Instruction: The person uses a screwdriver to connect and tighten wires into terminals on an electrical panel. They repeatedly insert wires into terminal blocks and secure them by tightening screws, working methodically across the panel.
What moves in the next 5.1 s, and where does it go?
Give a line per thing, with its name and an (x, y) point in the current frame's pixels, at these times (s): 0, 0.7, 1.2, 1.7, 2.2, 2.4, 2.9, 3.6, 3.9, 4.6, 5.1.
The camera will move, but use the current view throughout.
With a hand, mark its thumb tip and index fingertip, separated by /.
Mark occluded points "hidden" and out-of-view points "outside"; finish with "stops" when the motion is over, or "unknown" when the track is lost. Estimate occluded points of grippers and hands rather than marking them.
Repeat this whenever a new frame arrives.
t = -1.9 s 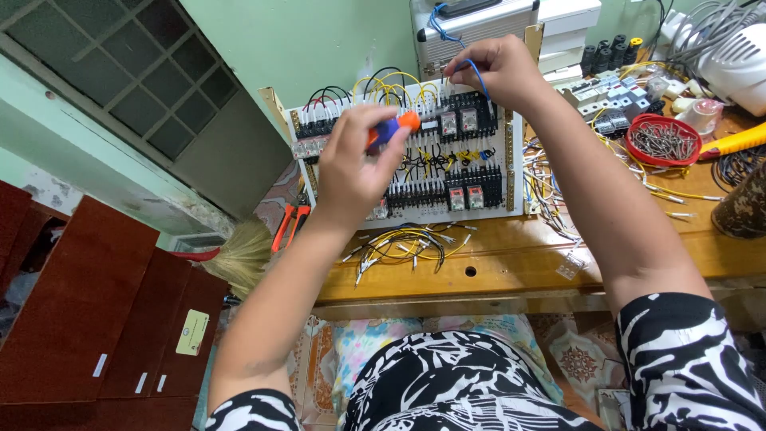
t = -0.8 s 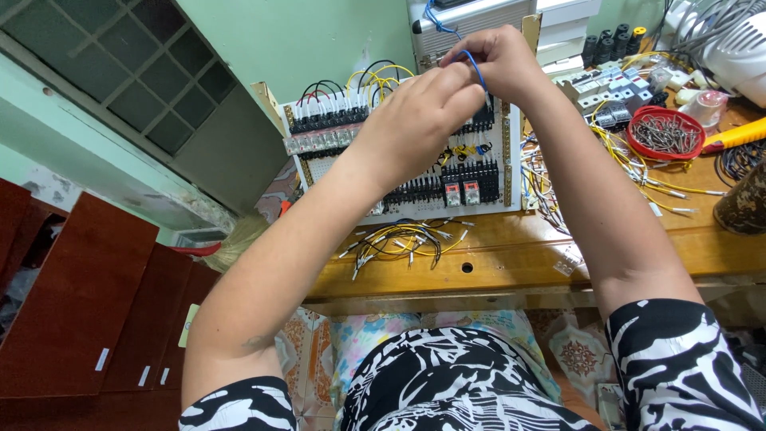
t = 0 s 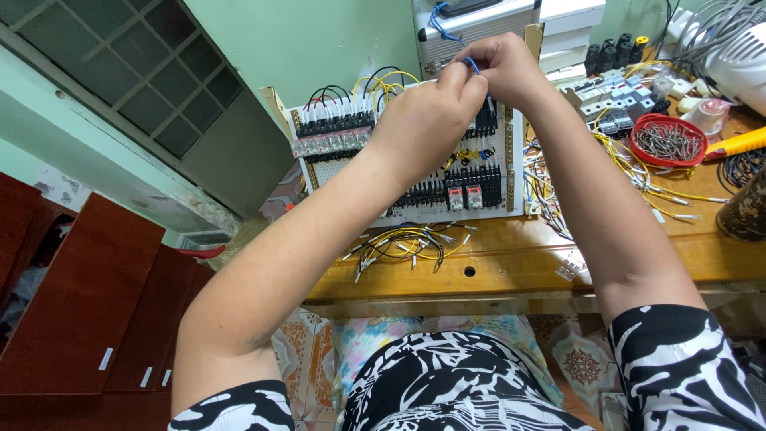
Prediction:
left hand: (452, 105)/(469, 88) (463, 108)/(486, 68) (473, 112)/(501, 69) (468, 105)/(477, 94) (483, 88)/(463, 72) (473, 84)/(499, 28) (499, 82)/(476, 23) (486, 89)/(516, 7) (500, 79)/(470, 47) (492, 109)/(491, 44) (486, 105)/(498, 51)
right hand: (463, 77)/(451, 71) (461, 77)/(448, 74) (470, 77)/(450, 72) (470, 73)/(448, 75) (469, 71)/(449, 71) (479, 59)/(498, 61) (475, 73)/(485, 78) (468, 81)/(468, 81) (471, 73)/(462, 77) (468, 72)/(460, 78) (465, 74)/(448, 77)

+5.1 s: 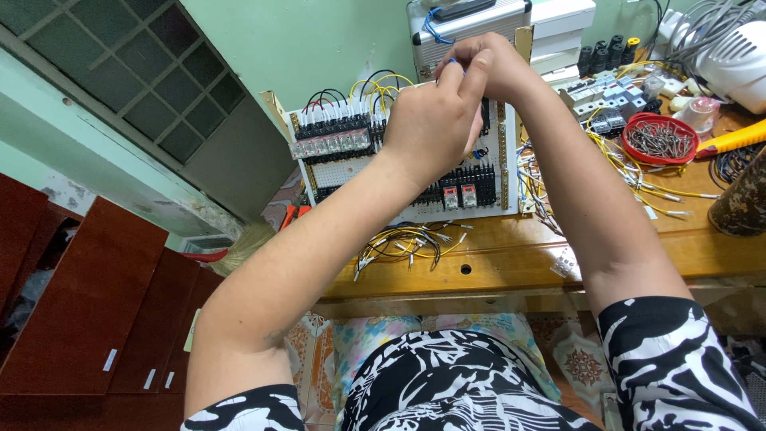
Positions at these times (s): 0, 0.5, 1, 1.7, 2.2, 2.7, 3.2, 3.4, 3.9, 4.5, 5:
orange and blue screwdriver: hidden hidden (435, 98) (400, 117) (406, 119) (408, 122) (415, 113) (421, 102) (445, 107) hidden hidden
blue wire with white ends: (452, 61) (462, 55) (465, 60) (466, 58) (467, 57) (464, 63) (459, 68) (459, 67) (459, 66) hidden hidden
left hand: (475, 106)/(484, 54) (485, 102)/(466, 67) (443, 99)/(443, 63) (403, 119)/(398, 85) (408, 121)/(404, 87) (410, 125)/(408, 89) (416, 121)/(414, 89) (420, 108)/(409, 97) (448, 110)/(437, 99) (445, 122)/(464, 65) (443, 99)/(461, 57)
right hand: (456, 76)/(440, 79) (462, 73)/(445, 75) (447, 79)/(445, 68) (444, 81)/(446, 63) (449, 82)/(451, 56) (444, 84)/(448, 62) (442, 91)/(442, 71) (441, 91)/(443, 72) (445, 89)/(443, 71) (455, 73)/(442, 68) (452, 73)/(441, 69)

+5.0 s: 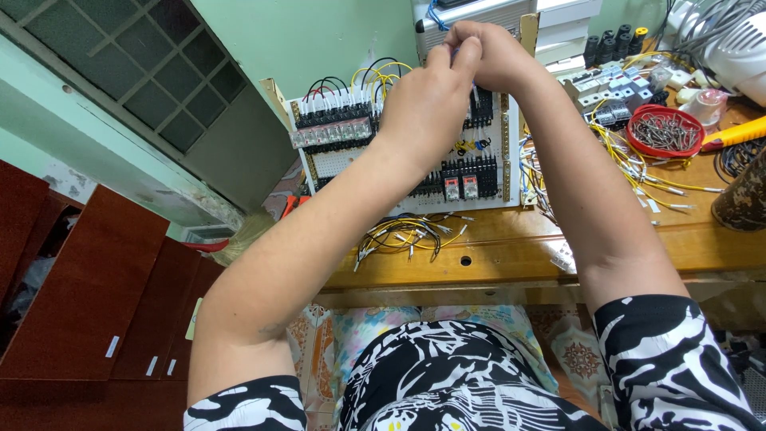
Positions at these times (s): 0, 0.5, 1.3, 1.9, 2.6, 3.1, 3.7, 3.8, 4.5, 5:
orange and blue screwdriver: hidden hidden (470, 56) (479, 73) hidden hidden hidden hidden hidden hidden
blue wire with white ends: hidden (463, 56) (483, 45) (479, 40) (471, 39) (465, 38) stops
left hand: (450, 88)/(469, 44) (438, 101)/(464, 79) (457, 73)/(460, 59) (472, 84)/(473, 69) (483, 81)/(492, 56) (497, 88)/(519, 72) (534, 85)/(521, 50) (510, 82)/(551, 51) (514, 84)/(555, 52) (539, 98)/(540, 40)
right hand: (459, 61)/(448, 57) (477, 61)/(447, 53) (491, 68)/(494, 58) (491, 60)/(487, 51) (495, 60)/(497, 67) (497, 51)/(485, 54) (498, 50)/(486, 48) (491, 54)/(486, 48) (494, 49)/(486, 46) (498, 54)/(485, 49)

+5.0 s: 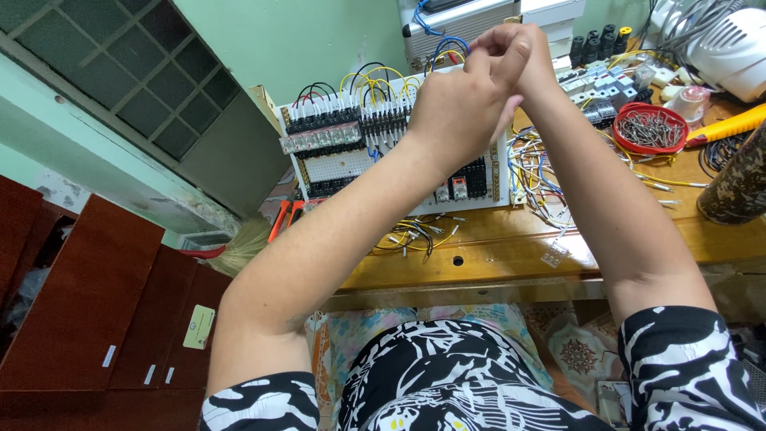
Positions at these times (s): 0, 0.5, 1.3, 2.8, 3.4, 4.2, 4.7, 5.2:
orange and blue screwdriver: hidden (491, 112) (337, 243) (331, 243) (389, 149) (464, 90) hidden hidden
left hand: (523, 99)/(520, 43) (497, 116)/(520, 98) (317, 246)/(318, 241) (307, 249)/(306, 243) (372, 165)/(361, 154) (462, 102)/(457, 88) (487, 77)/(498, 40) (481, 77)/(508, 48)
right hand: (484, 56)/(470, 52) (468, 57)/(475, 53) (465, 52)/(474, 51) (466, 68)/(474, 60) (467, 75)/(478, 63) (466, 74)/(477, 63) (503, 54)/(513, 54) (498, 53)/(501, 57)

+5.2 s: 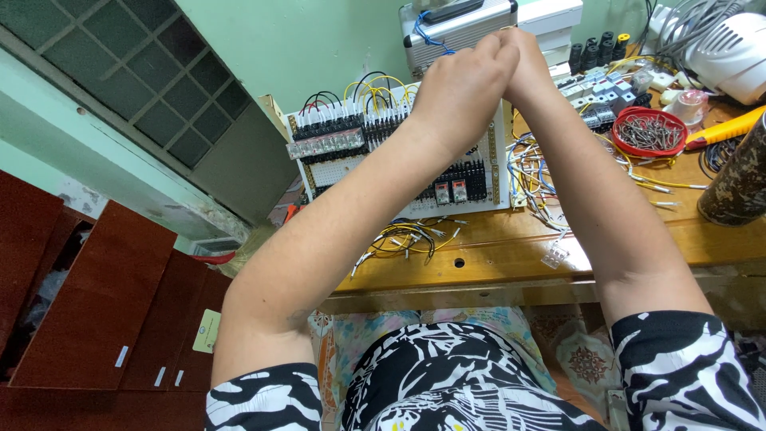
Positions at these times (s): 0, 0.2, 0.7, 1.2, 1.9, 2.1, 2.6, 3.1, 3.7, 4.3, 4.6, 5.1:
orange and blue screwdriver: hidden hidden hidden hidden (288, 216) (298, 220) (310, 220) (312, 220) (299, 225) (297, 222) (302, 223) (303, 223)
left hand: (476, 85)/(501, 58) (488, 85)/(493, 53) (464, 96)/(493, 88) (463, 104)/(486, 100) (287, 239)/(280, 222) (307, 239)/(296, 221) (311, 240)/(304, 220) (311, 239)/(305, 220) (302, 241)/(296, 225) (299, 240)/(289, 223) (303, 239)/(294, 222) (304, 241)/(296, 225)
right hand: (495, 62)/(497, 66) (498, 69)/(504, 61) (496, 68)/(482, 70) (489, 70)/(478, 70) (473, 67)/(481, 76) (473, 64)/(482, 77) (459, 51)/(473, 61) (482, 65)/(481, 78) (542, 91)/(541, 87) (563, 213)/(565, 208) (572, 216)/(567, 209) (567, 176)/(565, 175)

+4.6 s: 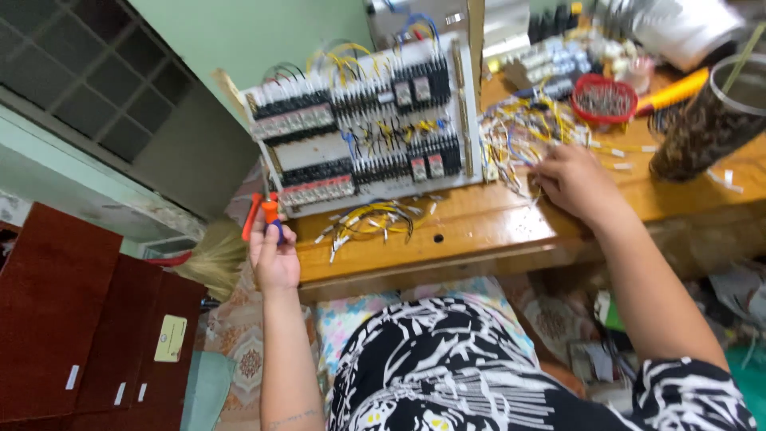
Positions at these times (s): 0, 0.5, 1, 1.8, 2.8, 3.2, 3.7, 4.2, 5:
orange and blue screwdriver: (270, 210) (272, 209) (277, 209) (376, 69) hidden hidden hidden hidden (374, 64)
small thin metal jumper lead: hidden (535, 143) (463, 51) (415, 39) (422, 35) (417, 41) (446, 44) (469, 69) (398, 50)
left hand: (273, 226)/(261, 209) (274, 228)/(263, 212) (279, 228)/(270, 212) (366, 81)/(363, 66) (402, 69)/(426, 51) (404, 69)/(418, 68) (409, 74)/(426, 58) (416, 83)/(432, 64) (368, 74)/(374, 61)
right hand: (540, 182)/(535, 176) (534, 143)/(532, 142) (474, 60)/(465, 50) (415, 31)/(412, 30) (423, 34)/(418, 31) (420, 37)/(413, 34) (450, 40)/(448, 36) (473, 61)/(472, 55) (406, 48)/(397, 36)

